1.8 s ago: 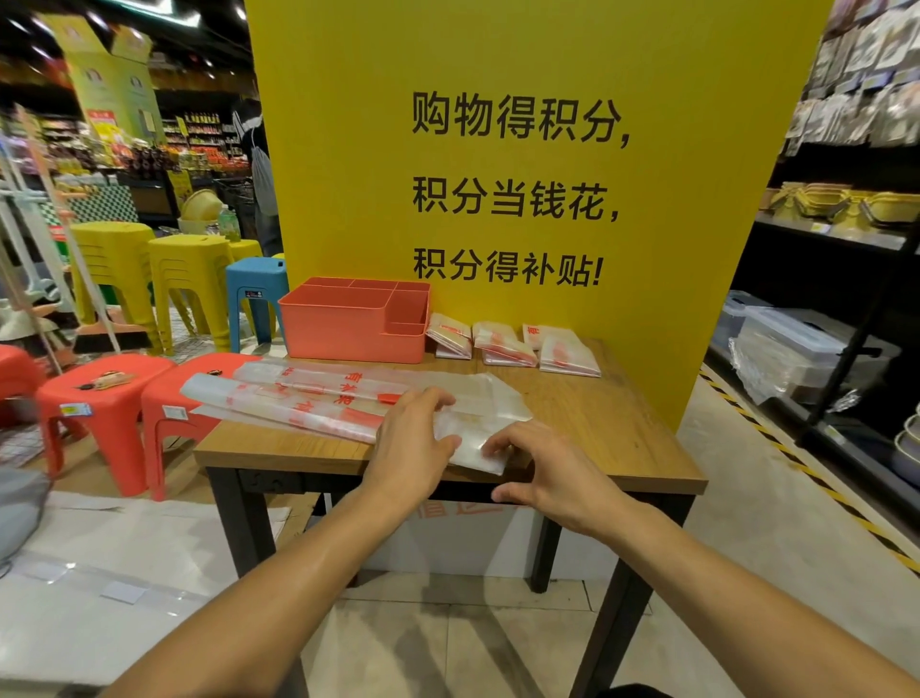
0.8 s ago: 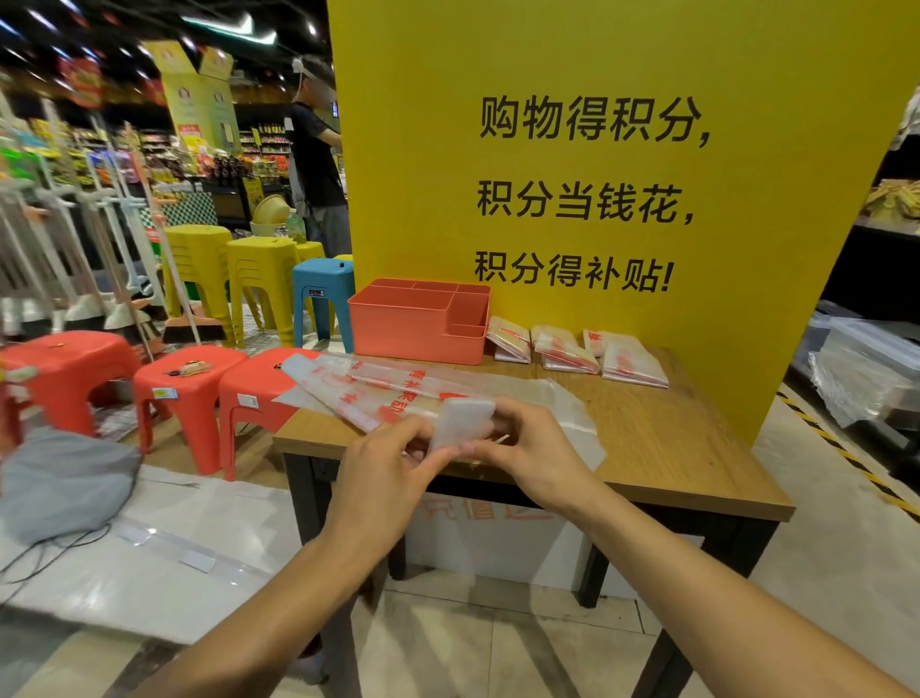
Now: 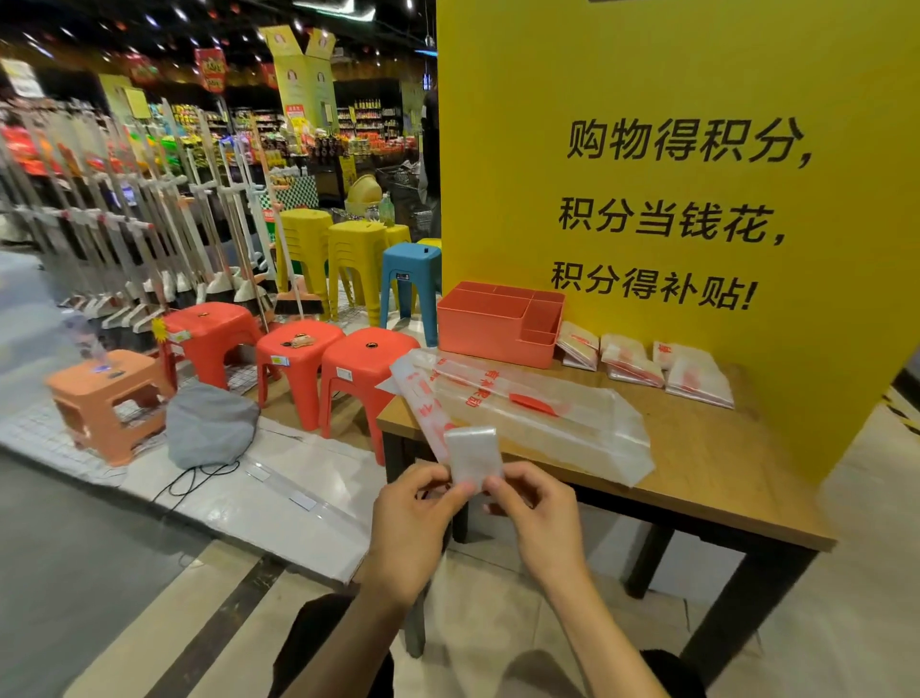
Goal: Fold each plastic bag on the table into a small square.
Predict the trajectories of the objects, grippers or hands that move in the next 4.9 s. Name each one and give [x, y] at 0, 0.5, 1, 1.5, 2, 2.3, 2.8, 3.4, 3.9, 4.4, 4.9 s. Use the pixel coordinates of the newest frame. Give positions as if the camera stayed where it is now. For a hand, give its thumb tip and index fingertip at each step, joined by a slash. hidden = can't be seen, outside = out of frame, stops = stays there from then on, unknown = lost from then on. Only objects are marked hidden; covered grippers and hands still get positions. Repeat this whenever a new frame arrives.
translucent plastic bag with red print: [443, 429] [453, 425] [450, 420] [463, 432] [458, 450] [453, 469] [461, 467] [478, 435] [482, 452] [501, 480] [504, 492]
left hand: [472, 485]/[472, 479] [466, 476]/[474, 475] [475, 511]/[470, 490] [464, 482]/[452, 466] [455, 485]/[436, 475] [446, 485]/[425, 471] [453, 487]/[453, 477] [469, 493]/[465, 479] [473, 491]/[472, 501] [475, 493]/[474, 485] [485, 488]/[489, 479]
right hand: [488, 482]/[483, 478] [492, 476]/[476, 480] [472, 483]/[471, 490] [490, 480]/[478, 494] [481, 489]/[488, 454] [484, 495]/[482, 446] [475, 498]/[469, 476] [479, 483]/[479, 490] [486, 488]/[482, 493] [507, 489]/[511, 498] [523, 496]/[532, 459]

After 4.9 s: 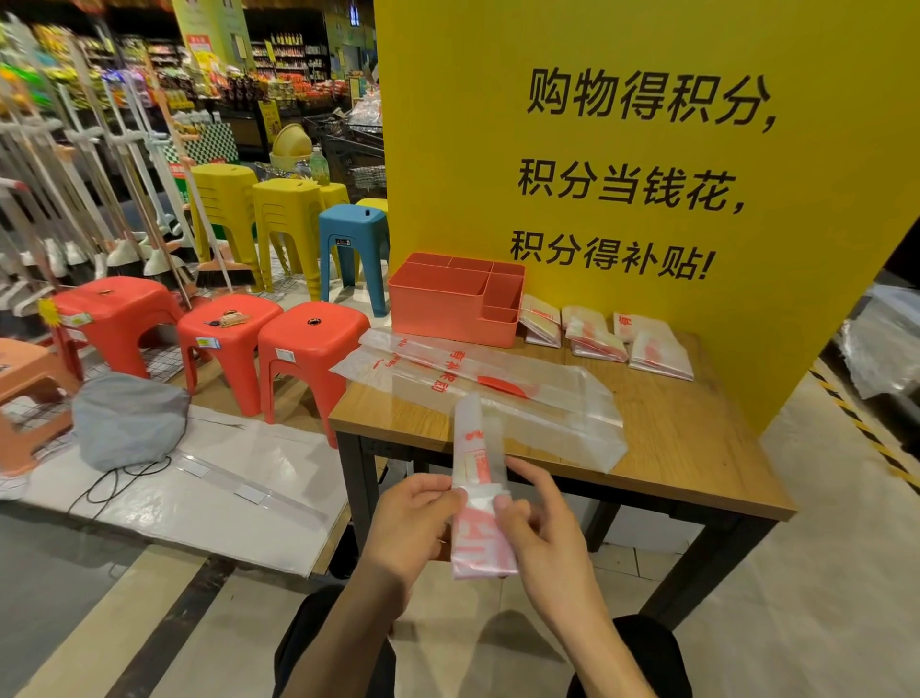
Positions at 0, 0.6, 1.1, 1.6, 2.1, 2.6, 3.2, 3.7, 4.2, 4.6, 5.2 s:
translucent plastic bag with red print: [480, 496] [493, 474] [500, 472] [492, 498] [481, 500] [491, 486] [505, 478] [516, 475] [556, 439] [605, 380] [594, 366]
left hand: [459, 493]/[462, 482] [466, 508]/[480, 491] [485, 504]/[461, 452] [475, 503]/[473, 483] [460, 483]/[465, 463] [458, 479]/[464, 488] [485, 476]/[503, 484] [503, 466]/[515, 481] [545, 419]/[544, 448] [599, 386]/[592, 385] [578, 367]/[565, 362]
right hand: [501, 500]/[509, 459] [499, 506]/[491, 486] [503, 487]/[527, 449] [505, 490]/[496, 485] [500, 518]/[502, 462] [494, 504]/[489, 498] [508, 484]/[504, 473] [516, 490]/[518, 473] [546, 459]/[580, 412] [610, 435]/[604, 390] [615, 406]/[608, 375]

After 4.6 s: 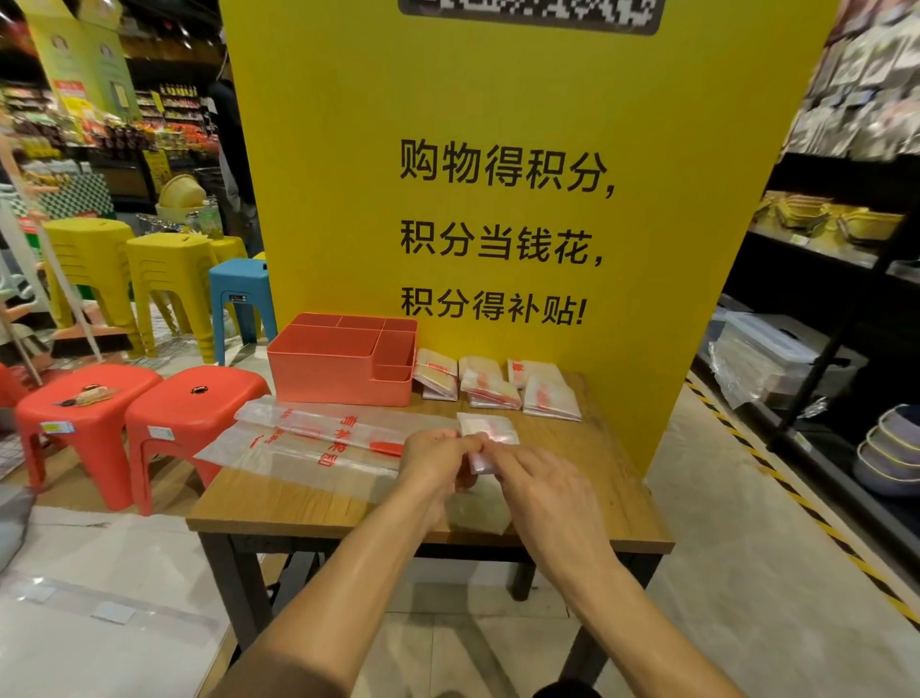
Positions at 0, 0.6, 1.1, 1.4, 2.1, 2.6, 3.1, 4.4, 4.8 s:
translucent plastic bag with red print: [489, 438] [481, 422] [503, 361] [478, 347] [472, 359] stops
translucent plastic bag with red print: [371, 452] [371, 452] [371, 452] [371, 452] [371, 452] [371, 452] [373, 457] [386, 483] [416, 476]
left hand: [485, 443]/[480, 442] [466, 424]/[453, 420] [418, 452]/[417, 427] [421, 459]/[415, 419] [420, 458]/[416, 415] [420, 457]/[415, 416] [406, 454]/[407, 425] [331, 496]/[332, 498] [343, 494]/[333, 499]
right hand: [499, 494]/[487, 449] [505, 460]/[494, 430] [528, 383]/[523, 374] [499, 354]/[501, 355] [457, 335]/[485, 373] [471, 320]/[496, 350] [457, 477]/[464, 450] [544, 521]/[539, 511] [606, 467]/[598, 454]

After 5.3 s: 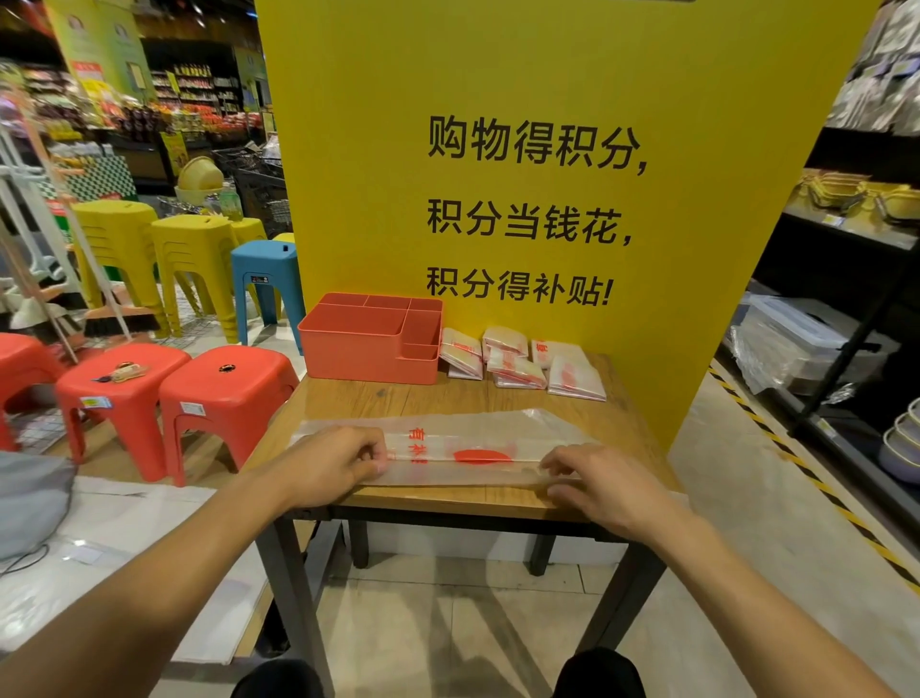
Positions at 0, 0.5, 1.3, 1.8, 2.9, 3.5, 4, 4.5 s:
translucent plastic bag with red print: [453, 450] [449, 452] [438, 379] [444, 430] [442, 478] stops
left hand: [383, 467]/[377, 473] [371, 461]/[358, 462] [328, 337]/[339, 321] [352, 415]/[346, 407] [401, 420]/[372, 419] [359, 426]/[373, 423] [364, 417]/[374, 419] [383, 437]/[386, 417]
right hand: [543, 486]/[541, 470] [583, 477]/[575, 458] [623, 328]/[623, 328] [579, 430]/[581, 426] [553, 430]/[559, 422] [582, 437]/[589, 433] [591, 399]/[601, 398] [533, 433]/[541, 427]

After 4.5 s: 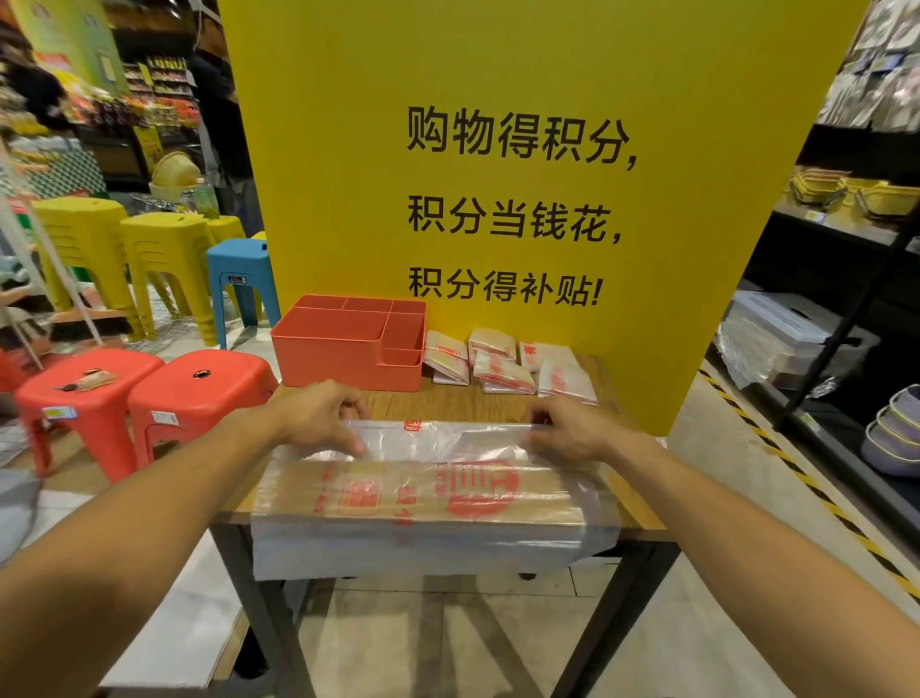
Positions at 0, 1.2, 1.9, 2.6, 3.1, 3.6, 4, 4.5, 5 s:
translucent plastic bag with red print: [431, 496] [429, 509] [432, 477] [427, 482] [432, 452] [429, 444] [430, 440] [418, 451] [414, 469]
left hand: [363, 451]/[366, 430] [356, 491]/[354, 463] [373, 455]/[360, 437] [353, 485]/[366, 443] [344, 433]/[346, 422] [344, 445]/[337, 433] [353, 458]/[339, 426] [326, 461]/[324, 448] [437, 469]/[442, 438]
right hand: [522, 443]/[531, 437] [532, 490]/[532, 463] [557, 449]/[552, 443] [529, 490]/[526, 449] [543, 466]/[549, 453] [556, 447]/[550, 444] [538, 465]/[552, 437] [559, 459]/[556, 452] [551, 484]/[553, 459]

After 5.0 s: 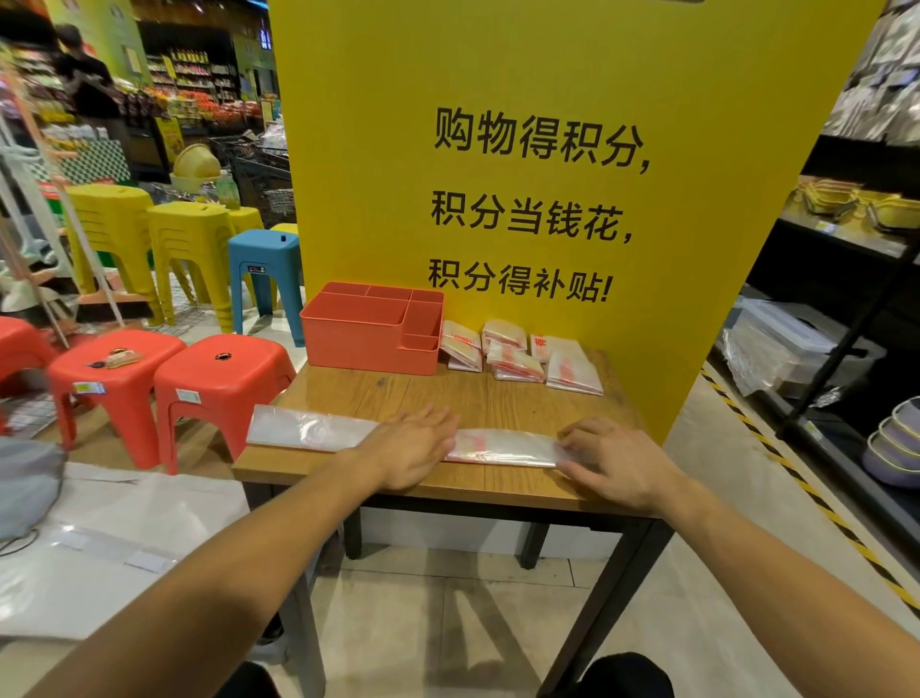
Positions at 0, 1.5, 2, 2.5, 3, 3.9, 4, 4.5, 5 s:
translucent plastic bag with red print: [431, 442] [410, 434] [421, 458] [387, 476] [373, 472] [374, 485] [373, 483] [386, 478] [422, 461]
left hand: [453, 442]/[457, 416] [478, 506]/[486, 477] [491, 536]/[497, 521] [444, 571]/[451, 550] [405, 520]/[401, 518] [377, 550]/[371, 522] [372, 545]/[369, 523] [404, 567]/[392, 524] [424, 542]/[422, 530]
right hand: [558, 459]/[559, 439] [539, 519]/[538, 477] [538, 545]/[532, 531] [463, 547]/[453, 532] [433, 531]/[431, 534] [427, 520]/[417, 494] [433, 517]/[418, 488] [407, 565]/[401, 529] [448, 530]/[437, 537]

